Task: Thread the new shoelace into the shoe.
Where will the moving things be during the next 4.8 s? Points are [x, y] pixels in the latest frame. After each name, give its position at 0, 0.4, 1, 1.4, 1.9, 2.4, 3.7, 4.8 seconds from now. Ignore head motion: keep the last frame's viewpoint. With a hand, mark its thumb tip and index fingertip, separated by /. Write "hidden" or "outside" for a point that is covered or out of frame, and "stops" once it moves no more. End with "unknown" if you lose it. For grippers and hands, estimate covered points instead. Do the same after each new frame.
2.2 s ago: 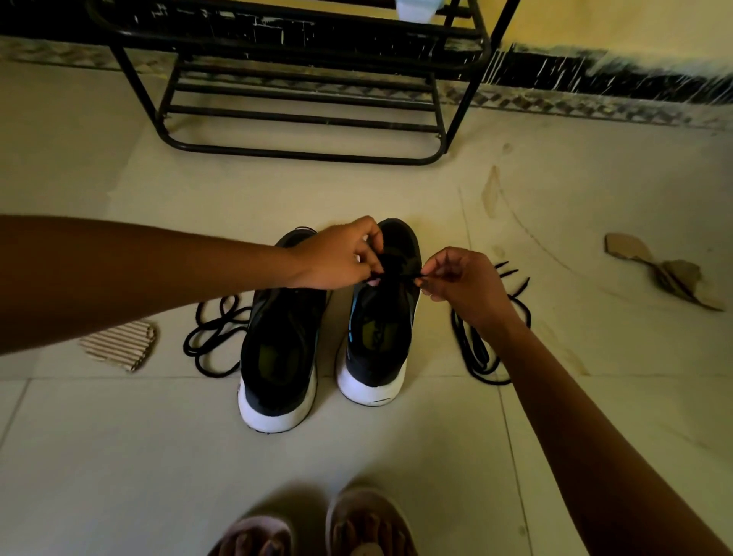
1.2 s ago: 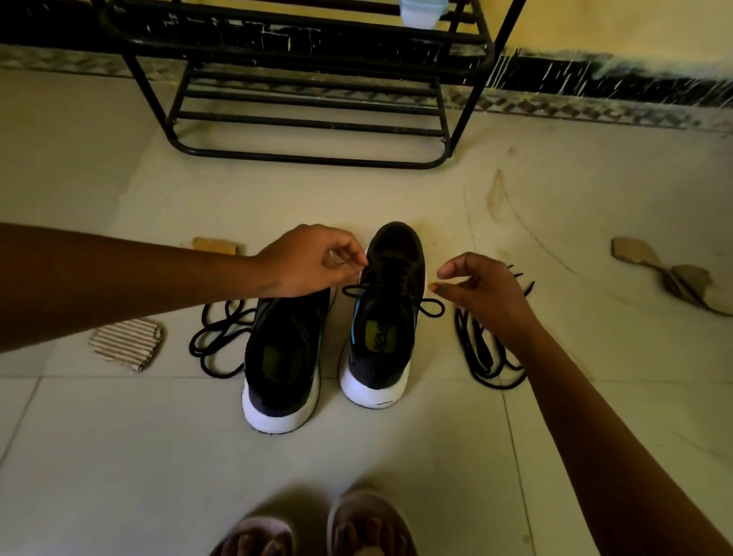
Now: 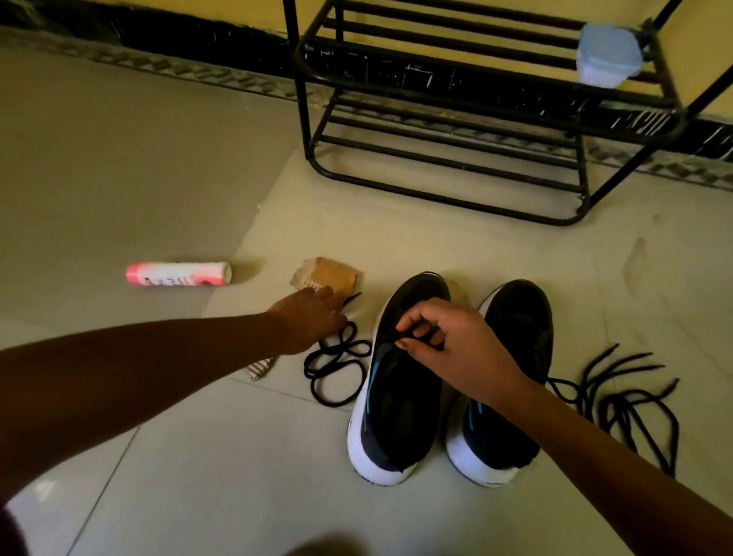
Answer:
black shoelace: [337, 362] [335, 360] [398, 291] [464, 237] [517, 255] [516, 243] [548, 254] [540, 281]
left hand: [322, 319]/[344, 313] [312, 332]/[329, 319] [418, 258]/[431, 255] [409, 211]/[414, 223] [509, 249]/[527, 263] [498, 231]/[505, 263] [453, 253]/[462, 283] [410, 272]/[412, 299]
right hand: [397, 341]/[396, 330] [387, 345]/[383, 337] [428, 285]/[433, 304] [472, 273]/[473, 270] [516, 192]/[509, 199] [525, 181]/[519, 171] [670, 168]/[652, 218] [660, 255]/[699, 272]

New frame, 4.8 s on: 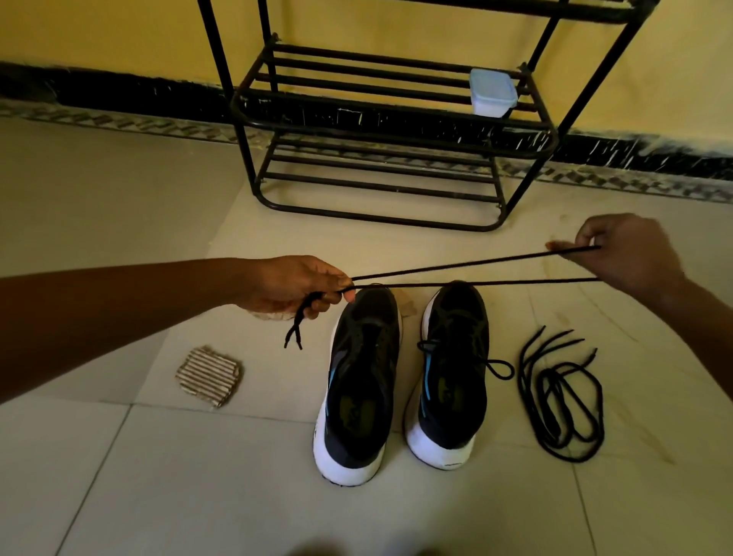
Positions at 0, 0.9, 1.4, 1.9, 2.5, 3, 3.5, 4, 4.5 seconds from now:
black shoelace: [452, 273] [405, 312] [411, 285] [410, 283] [413, 286] [427, 267] [421, 251] [442, 278] [460, 282]
left hand: [349, 281]/[352, 304] [400, 296]/[386, 317] [356, 292]/[361, 317] [350, 279]/[357, 291] [339, 288]/[344, 291] [355, 314]/[346, 325] [423, 277]/[434, 291] [366, 282]/[369, 286] [361, 294]/[362, 308]
right hand: [548, 243]/[577, 253] [396, 330]/[399, 316] [440, 286]/[443, 298] [451, 287]/[455, 297] [461, 284]/[460, 299] [444, 258]/[444, 272] [434, 255]/[431, 267] [484, 277]/[482, 283] [500, 277]/[497, 279]

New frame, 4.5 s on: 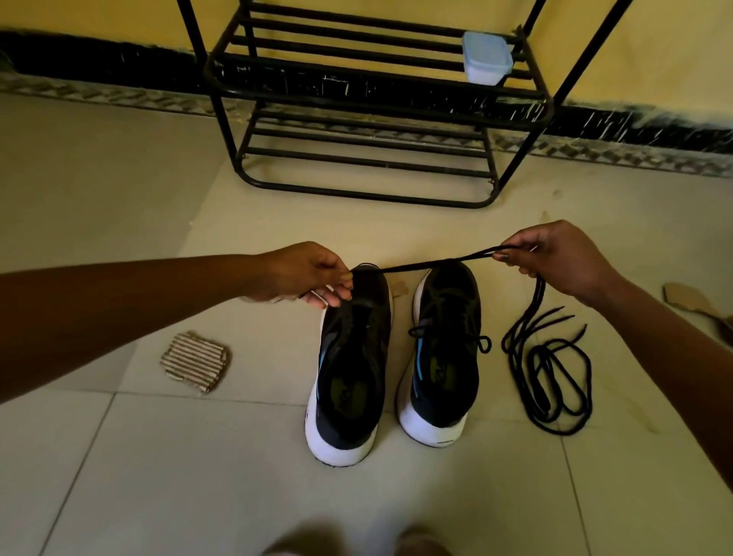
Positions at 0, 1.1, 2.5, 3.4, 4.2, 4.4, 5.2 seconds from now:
black shoelace: [452, 260] [445, 254] [461, 250] [429, 263] [393, 241] [391, 243] [384, 246]
left hand: [350, 274]/[352, 288] [341, 267]/[345, 278] [333, 269]/[338, 283] [248, 275]/[253, 286] [358, 241]/[363, 250] [374, 264]/[375, 276] [343, 292]/[338, 289]
right hand: [493, 254]/[491, 256] [512, 248]/[513, 247] [555, 228]/[546, 239] [574, 249]/[578, 260] [423, 216]/[421, 224] [369, 261]/[366, 287] [386, 294]/[390, 291]

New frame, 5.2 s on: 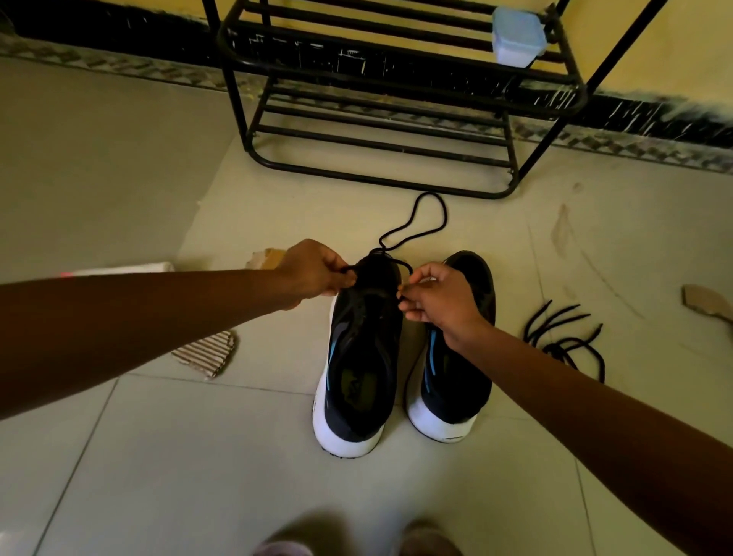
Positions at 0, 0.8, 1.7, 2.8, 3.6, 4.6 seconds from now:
black shoelace: [401, 235] [405, 230] [402, 231] [401, 232] [387, 234] [385, 230]
left hand: [356, 281]/[351, 277] [352, 290]/[342, 274] [353, 297]/[347, 268] [351, 297]/[351, 289] [377, 355]/[345, 343] [353, 335]/[356, 337]
right hand: [400, 286]/[405, 282] [356, 314]/[359, 303] [359, 316]/[360, 304] [361, 304]/[361, 300] [361, 318]/[361, 314] [352, 313]/[351, 309]

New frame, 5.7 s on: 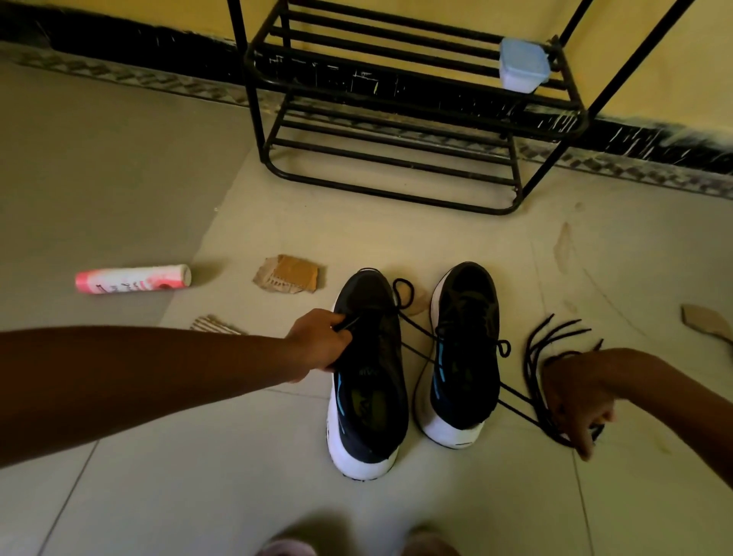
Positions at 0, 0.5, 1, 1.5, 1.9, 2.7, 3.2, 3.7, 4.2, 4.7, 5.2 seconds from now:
black shoelace: [418, 332] [424, 334] [400, 241] [423, 269] [396, 285] [392, 278] [398, 277] [391, 274] [394, 274] [394, 274] [400, 280]
left hand: [346, 332]/[353, 326] [370, 322]/[382, 311] [332, 271]/[337, 252] [387, 325]/[405, 314] [368, 315]/[376, 310] [380, 321]/[379, 314] [379, 321]/[377, 314] [382, 318]/[379, 311] [380, 319]/[378, 311] [381, 319]/[378, 311] [380, 307]/[364, 314]
right hand: [583, 468]/[588, 440] [511, 336]/[507, 349] [504, 239]/[522, 219] [503, 270]/[507, 254] [399, 316]/[404, 295] [388, 311]/[395, 291] [388, 312]/[401, 296] [392, 307]/[389, 288] [396, 306]/[383, 290] [398, 309]/[385, 293] [395, 314]/[414, 291]

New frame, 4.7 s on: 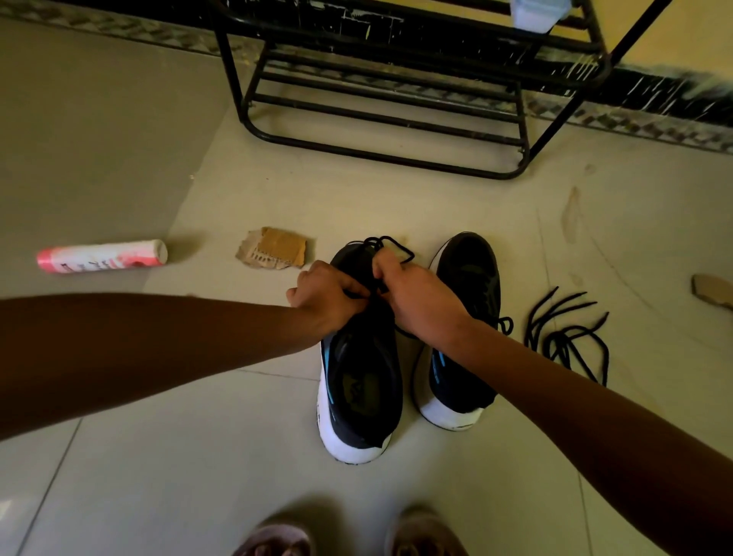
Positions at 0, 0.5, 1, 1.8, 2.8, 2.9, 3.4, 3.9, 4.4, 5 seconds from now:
black shoelace: [387, 248] [394, 254] [396, 253] [392, 251] [398, 256] [396, 257] [387, 269] [398, 277] [398, 266] [400, 267]
black sneaker with white sole: [359, 355] [360, 353] [354, 353] [356, 352] [351, 354] [349, 355] [357, 351] [362, 334] stops
left hand: [373, 297]/[371, 288] [373, 284]/[356, 292] [380, 285]/[355, 286] [377, 284]/[375, 285] [373, 291]/[373, 290] [370, 287]/[373, 286] [352, 254]/[358, 258] [363, 361]/[369, 371] [383, 276]/[380, 279] [382, 273]/[373, 284]
right hand: [392, 286]/[378, 269] [389, 291]/[410, 266] [388, 284]/[407, 267] [389, 286]/[396, 269] [376, 283]/[398, 274] [374, 293]/[397, 275] [374, 344]/[394, 307] [378, 330]/[402, 309] [376, 338]/[399, 307] [380, 338]/[399, 309]

